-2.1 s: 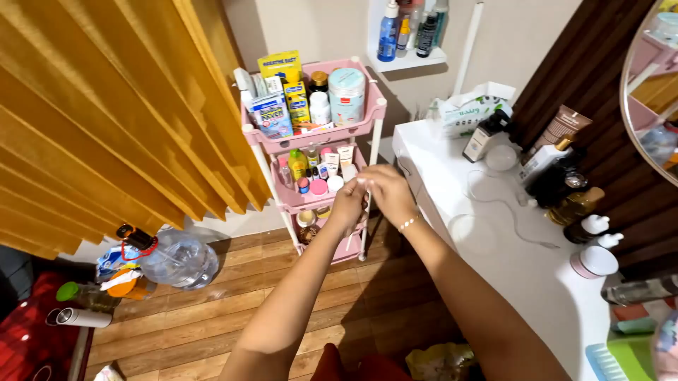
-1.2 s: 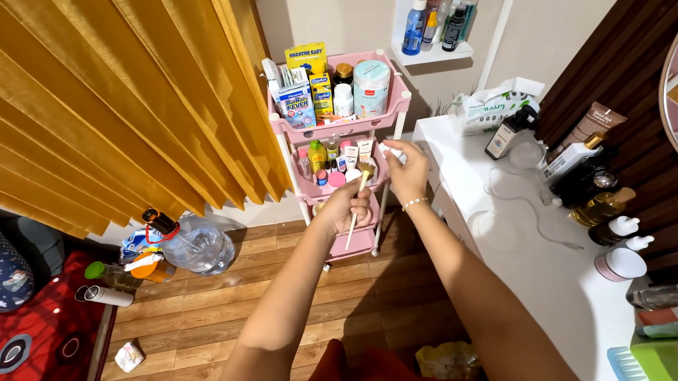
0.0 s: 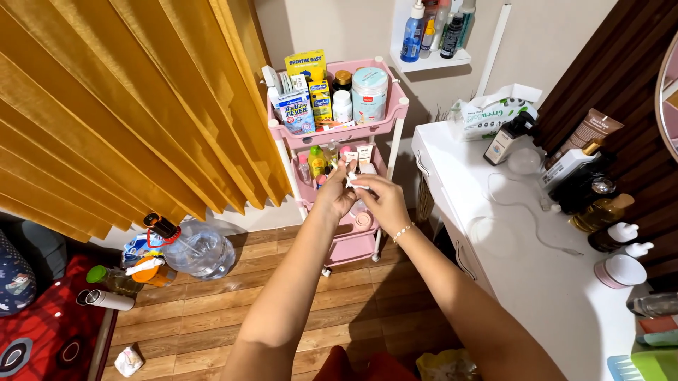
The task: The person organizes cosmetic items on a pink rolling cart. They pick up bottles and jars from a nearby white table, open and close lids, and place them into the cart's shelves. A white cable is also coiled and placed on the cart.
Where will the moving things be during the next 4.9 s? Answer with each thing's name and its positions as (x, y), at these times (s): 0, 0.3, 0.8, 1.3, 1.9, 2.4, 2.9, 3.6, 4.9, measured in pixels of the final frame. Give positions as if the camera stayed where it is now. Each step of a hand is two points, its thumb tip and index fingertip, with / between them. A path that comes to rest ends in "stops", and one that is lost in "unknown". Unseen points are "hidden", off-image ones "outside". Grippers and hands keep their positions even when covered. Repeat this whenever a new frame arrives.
makeup brush with white handle: (351, 182) (342, 181) (334, 183) (328, 192) (337, 186) (337, 184) (328, 184) (334, 204) (334, 239)
small crumpled white wipe: (357, 183) (354, 190) (358, 200) (377, 199) (357, 197) (372, 197) (367, 191) (374, 199) (358, 232)
left hand: (341, 163)/(345, 158) (336, 164)/(338, 163) (325, 167)/(326, 167) (311, 178)/(314, 172) (325, 176)/(330, 165) (322, 176)/(326, 168) (317, 172)/(315, 174) (319, 210)/(319, 203) (324, 244)/(325, 241)
right hand: (356, 189)/(350, 183) (358, 196)/(352, 195) (365, 205)/(359, 209) (375, 205)/(372, 202) (356, 201)/(352, 190) (369, 193)/(362, 181) (355, 194)/(353, 194) (368, 202)/(366, 203) (356, 238)/(354, 236)

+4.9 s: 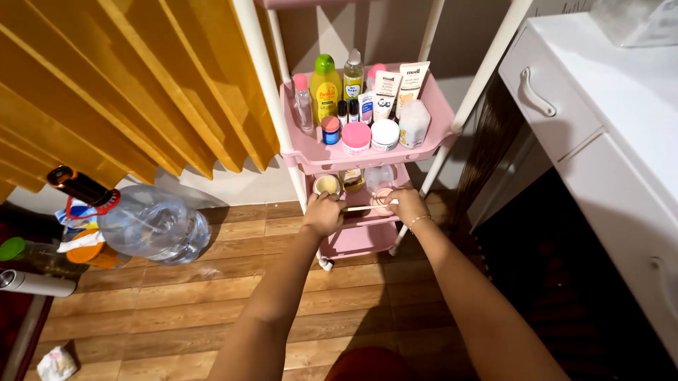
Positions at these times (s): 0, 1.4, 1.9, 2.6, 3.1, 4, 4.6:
left hand: (341, 215)/(343, 210) (331, 219)/(333, 220) (332, 222)/(334, 225) (359, 206)/(355, 205) (419, 184)/(406, 180) outside outside
right hand: (390, 209)/(387, 205) (371, 222)/(368, 222) (374, 217)/(370, 215) (399, 206)/(403, 200) (458, 183)/(464, 178) outside outside

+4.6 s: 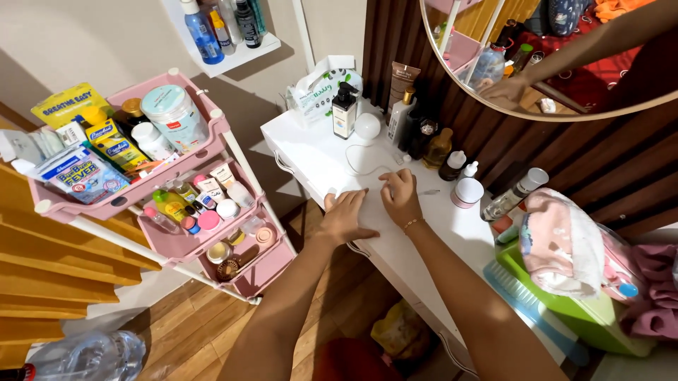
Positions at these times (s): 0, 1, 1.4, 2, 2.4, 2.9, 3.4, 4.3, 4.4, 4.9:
small crumpled white wipe: hidden (259, 189) (209, 210) (186, 237) (171, 205) (181, 237) (169, 220) (152, 246) (145, 251) (148, 228)
round translucent lid: (370, 204) (278, 203) (234, 211) (190, 215) (190, 217) (187, 216) (183, 220) (180, 211) (183, 210) (170, 211)
left hand: (379, 234)/(366, 190) (289, 226)/(254, 186) (242, 234)/(205, 204) (196, 248)/(147, 217) (193, 248)/(140, 215) (190, 249)/(142, 217) (118, 229)/(164, 227) (137, 232)/(178, 215) (139, 233)/(183, 216) (127, 237)/(160, 217)
right hand: (387, 186)/(382, 182) (257, 194)/(245, 178) (210, 210)/(203, 206) (189, 241)/(176, 232) (183, 200)/(177, 200) (186, 240)/(176, 232) (170, 220)/(158, 214) (162, 242)/(147, 247) (153, 248)/(138, 255) (159, 224)/(146, 230)

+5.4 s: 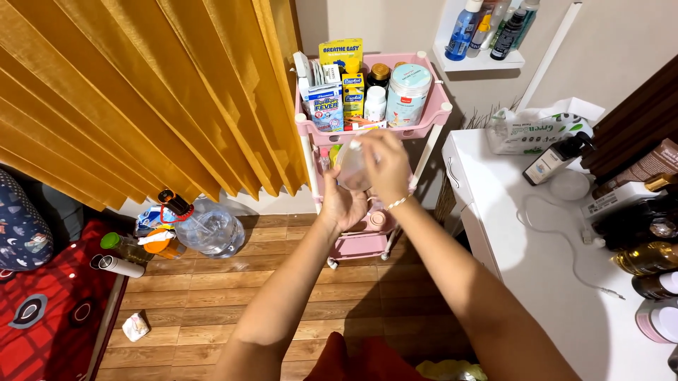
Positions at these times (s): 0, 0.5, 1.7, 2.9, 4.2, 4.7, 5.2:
small crumpled white wipe: (356, 145) (376, 167) (376, 160) (382, 200) (372, 238) (366, 229) (383, 212)
round translucent lid: (355, 165) (358, 156) (363, 156) (355, 194) (357, 235) (351, 224) (378, 200)
left hand: (336, 159)/(366, 158) (344, 155)/(364, 153) (356, 163)/(362, 151) (356, 222)/(343, 171) (348, 242)/(350, 219) (339, 227)/(345, 211) (352, 221)/(353, 203)
right hand: (367, 144)/(356, 140) (377, 167)/(372, 161) (375, 159)/(368, 155) (375, 189)/(375, 184) (367, 233)/(369, 229) (365, 222)/(363, 219) (384, 205)/(387, 204)

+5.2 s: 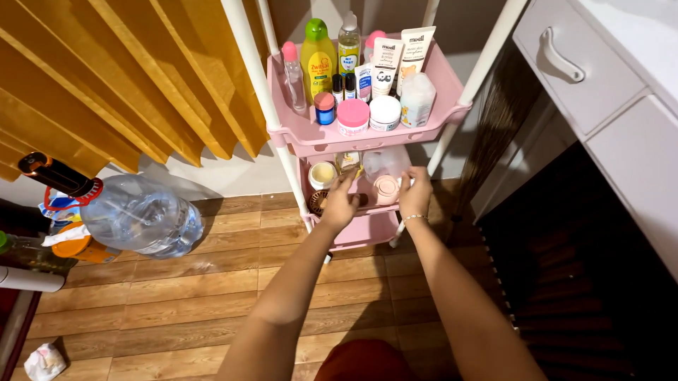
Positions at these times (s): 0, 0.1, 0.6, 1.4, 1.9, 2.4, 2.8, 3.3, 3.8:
small crumpled white wipe: (404, 182) hidden hidden hidden hidden hidden hidden (589, 112) outside
left hand: (358, 198)/(358, 168) (362, 196)/(361, 169) (360, 216)/(359, 192) (359, 219)/(357, 203) (357, 206)/(357, 205) (366, 181)/(367, 183) (387, 159)/(385, 160) (485, 124)/(482, 126) (672, 38)/(667, 39)
right hand: (404, 172)/(410, 170) (408, 171)/(414, 170) (411, 171)/(416, 169) (408, 178)/(412, 178) (389, 199)/(387, 192) (416, 192)/(416, 160) (461, 166)/(448, 135) (583, 125)/(585, 83) outside

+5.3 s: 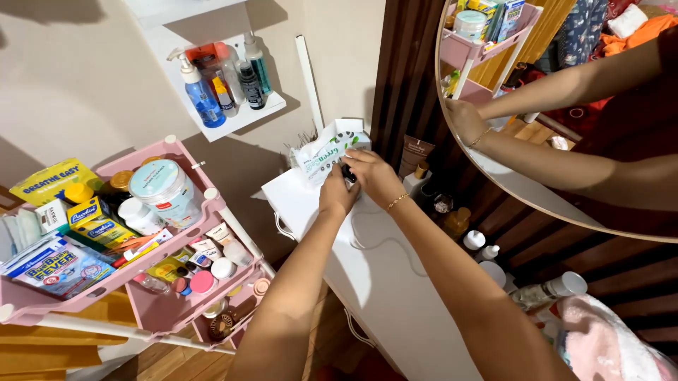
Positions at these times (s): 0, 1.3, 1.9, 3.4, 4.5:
small crumpled white wipe: hidden hidden (183, 280) (137, 323) (158, 300)
black pump bottle with white label: (349, 176) (222, 254) (188, 277) (161, 305) (172, 317)
left hand: (359, 182)/(344, 171) (238, 255)/(208, 230) (200, 286)/(166, 273) (175, 309)/(140, 298) (187, 334)/(157, 311)
right hand: (351, 168)/(343, 159) (230, 223)/(221, 191) (182, 286)/(193, 242) (152, 324)/(137, 303) (160, 296)/(130, 299)

